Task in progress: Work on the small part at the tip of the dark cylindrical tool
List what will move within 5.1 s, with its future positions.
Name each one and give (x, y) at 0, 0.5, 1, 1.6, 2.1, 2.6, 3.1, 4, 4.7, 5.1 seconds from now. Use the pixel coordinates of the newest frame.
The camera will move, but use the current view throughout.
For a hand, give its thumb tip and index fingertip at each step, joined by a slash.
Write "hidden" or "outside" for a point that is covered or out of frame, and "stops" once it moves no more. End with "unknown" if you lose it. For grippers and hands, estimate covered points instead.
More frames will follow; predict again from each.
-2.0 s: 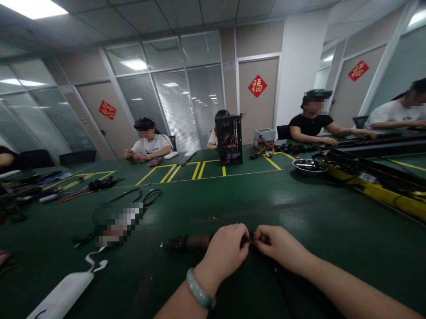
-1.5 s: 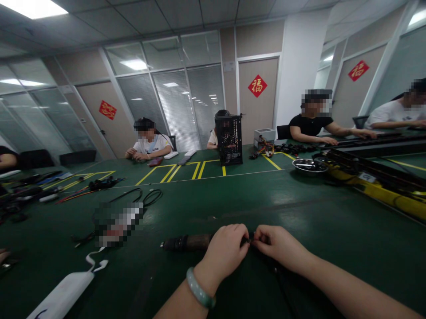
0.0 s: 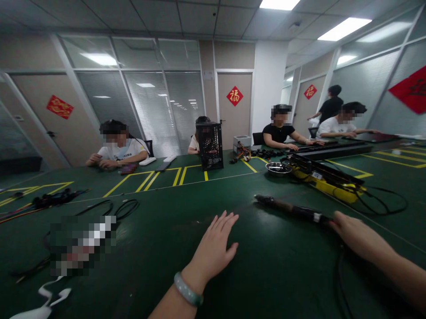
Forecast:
dark cylindrical electric screwdriver: (295, 211) (314, 210) (336, 209) (192, 242) (191, 242) (193, 245) stops
left hand: (236, 245)/(239, 216) (236, 251)/(239, 219) (237, 250)/(240, 221) (228, 236)/(229, 218) (227, 234)/(228, 218) (231, 237)/(234, 230) (233, 237)/(233, 233) (234, 239)/(234, 235) stops

